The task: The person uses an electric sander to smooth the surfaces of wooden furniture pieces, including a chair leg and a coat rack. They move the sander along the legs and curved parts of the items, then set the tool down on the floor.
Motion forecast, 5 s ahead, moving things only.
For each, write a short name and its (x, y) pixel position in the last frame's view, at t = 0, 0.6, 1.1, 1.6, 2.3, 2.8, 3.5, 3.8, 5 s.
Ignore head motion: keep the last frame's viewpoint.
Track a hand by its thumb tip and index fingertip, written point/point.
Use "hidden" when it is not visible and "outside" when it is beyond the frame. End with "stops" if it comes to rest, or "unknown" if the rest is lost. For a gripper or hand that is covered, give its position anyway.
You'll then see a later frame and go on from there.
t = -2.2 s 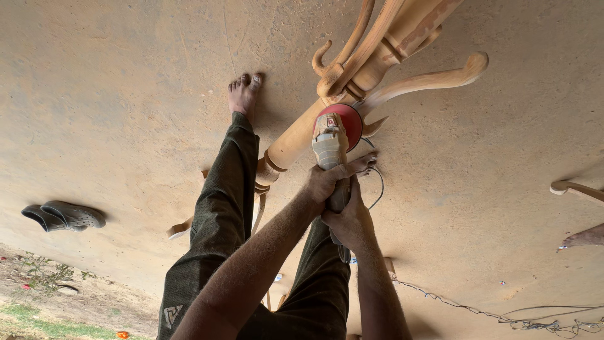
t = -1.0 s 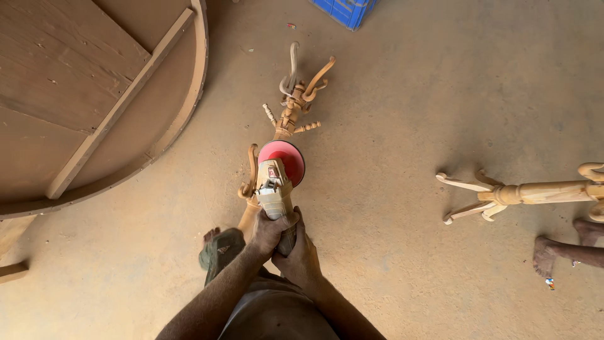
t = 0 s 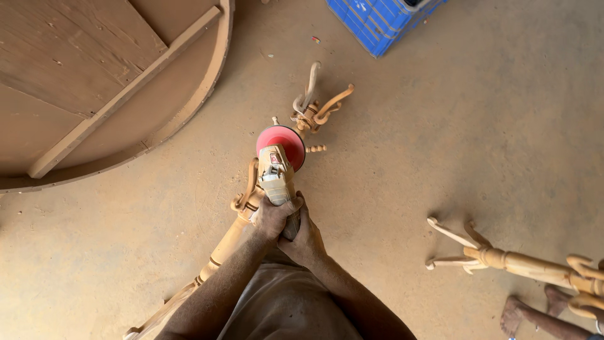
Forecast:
angle grinder sander with red disc: (277, 175) (283, 163) (298, 159) (291, 162) (295, 165) (300, 171) (282, 155) stops
left hand: (299, 201)/(293, 190) (307, 173)/(295, 175) (316, 157)/(309, 165) (307, 163)/(300, 170) (312, 166)/(301, 174) (316, 172)/(305, 181) (299, 165)/(290, 170) (296, 158)/(287, 162) (297, 160)/(287, 164)
right hand: (275, 233)/(300, 191) (293, 213)/(304, 176) (309, 185)/(306, 161) (297, 181)/(297, 162) (300, 181)/(302, 167) (304, 187)/(304, 169) (283, 175)/(288, 156) (276, 168)/(286, 151) (277, 167)/(286, 150)

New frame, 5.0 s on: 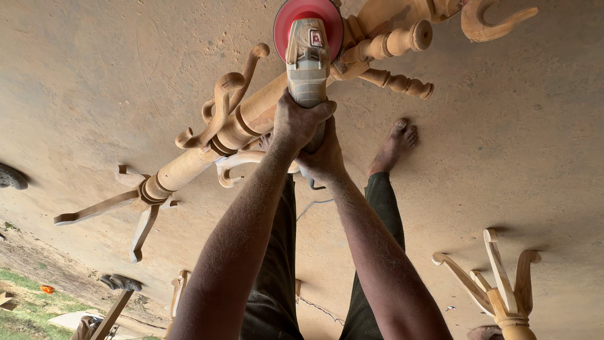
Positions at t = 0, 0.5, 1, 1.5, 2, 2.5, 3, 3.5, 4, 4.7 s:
angle grinder sander with red disc: (308, 68) (329, 132) (350, 125) (370, 117) (346, 127) (348, 126) (330, 121) (308, 98) (309, 92) (386, 150)
left hand: (334, 105)/(313, 89) (359, 163)/(339, 150) (380, 157)/(360, 144) (398, 147)/(372, 136) (375, 159)/(353, 146) (375, 157)/(350, 142) (359, 152)/(340, 139) (340, 131)/(322, 123) (339, 125)/(319, 115) (431, 203)/(393, 172)
right hand: (266, 138)/(314, 77) (311, 202)/(344, 154) (332, 197)/(363, 149) (344, 191)/(381, 142) (330, 198)/(357, 155) (326, 196)/(356, 151) (312, 191)/(340, 146) (293, 178)/(330, 121) (284, 168)/(319, 111) (349, 238)/(406, 181)

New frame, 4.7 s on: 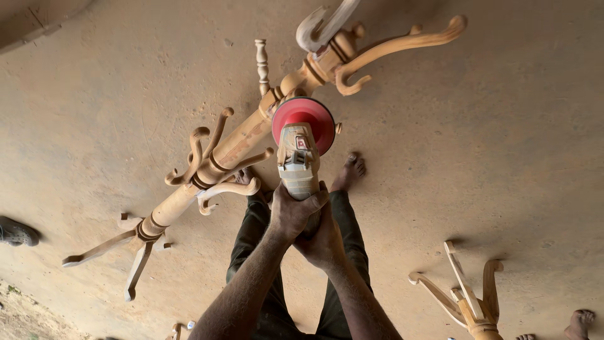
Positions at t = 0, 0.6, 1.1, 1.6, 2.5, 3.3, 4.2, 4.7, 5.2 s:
angle grinder sander with red disc: (299, 165) (233, 89) (259, 62) (275, 58) (273, 68) (276, 63) (273, 68) (258, 59) (271, 59)
left hand: (326, 195)/(310, 181) (259, 140)/(245, 116) (251, 99)/(238, 60) (261, 89)/(252, 57) (256, 97)/(249, 63) (261, 97)/(251, 62) (254, 98)/(248, 66) (240, 96)/(231, 62) (253, 93)/(245, 60)
right hand: (283, 231)/(318, 186) (252, 239)/(266, 204) (216, 206)/(230, 173) (208, 219)/(217, 189) (212, 215)/(222, 189) (214, 217)/(224, 192) stops

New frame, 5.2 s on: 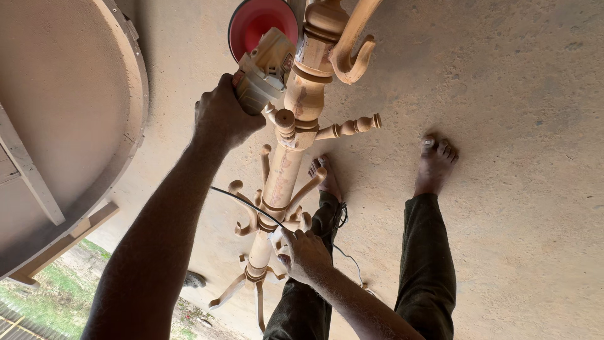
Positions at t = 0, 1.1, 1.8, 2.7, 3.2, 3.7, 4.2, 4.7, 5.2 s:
angle grinder sander with red disc: (261, 74) (243, 86) (326, 177) (376, 134) (359, 129) (400, 157) (424, 246) outside outside
left hand: (257, 120)/(237, 90) (241, 132)/(220, 102) (355, 222)/(343, 195) (413, 158)/(411, 146) (391, 151)/(395, 144) (438, 203)/(421, 183) outside/(431, 273) outside outside
right hand: (279, 259)/(284, 226) (278, 257)/(284, 224) (317, 281)/(351, 214) (390, 212)/(423, 155) (374, 206)/(407, 146) (380, 246)/(426, 195) outside/(428, 286) outside outside

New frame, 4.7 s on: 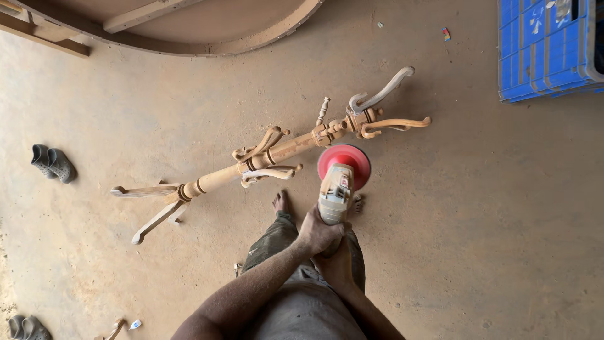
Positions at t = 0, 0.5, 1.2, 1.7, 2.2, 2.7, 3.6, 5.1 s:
angle grinder sander with red disc: (336, 192) (257, 198) (259, 177) (221, 175) (150, 214) (74, 249) outside outside
left hand: (348, 229)/(339, 205) (274, 225)/(267, 216) (259, 223)/(248, 186) (235, 216)/(209, 191) (172, 241)/(159, 228) (84, 276)/(89, 260) unknown
right hand: (309, 248)/(335, 224) (249, 258)/(271, 226) (242, 237)/(259, 210) (241, 238)/(239, 204) (197, 261)/(177, 236) (151, 274)/(142, 255) (71, 317)/(75, 315) outside

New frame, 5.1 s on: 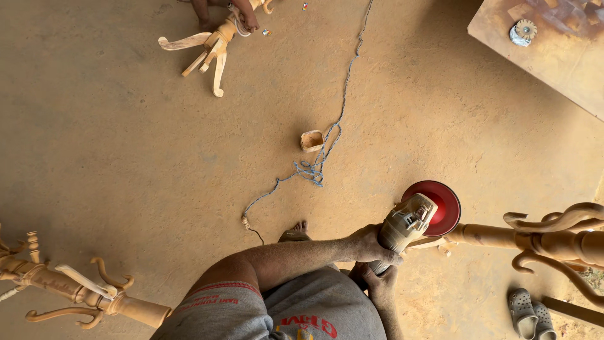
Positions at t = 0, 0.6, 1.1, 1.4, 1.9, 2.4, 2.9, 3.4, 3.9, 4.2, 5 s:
angle grinder sander with red disc: (410, 221) (407, 197) (382, 219) (392, 226) (406, 231) (399, 277) (416, 276) (420, 266) (410, 271) (417, 281) (418, 282)
left hand: (399, 264)/(398, 241) (423, 240)/(406, 218) (406, 257)/(381, 238) (419, 267)/(395, 247) (428, 275)/(404, 250) (428, 323)/(413, 302) (452, 320)/(433, 295) (454, 310)/(436, 291) (445, 316)/(430, 294) (453, 335)/(433, 292) (454, 336)/(431, 290)
right hand: (361, 262)/(368, 255) (388, 256)/(387, 246) (383, 288)/(377, 266) (390, 295)/(383, 270) (398, 298)/(391, 277) outside/(393, 315) outside/(415, 308) (423, 335)/(416, 299) (419, 337)/(409, 298) outside/(404, 307) outside/(408, 317)

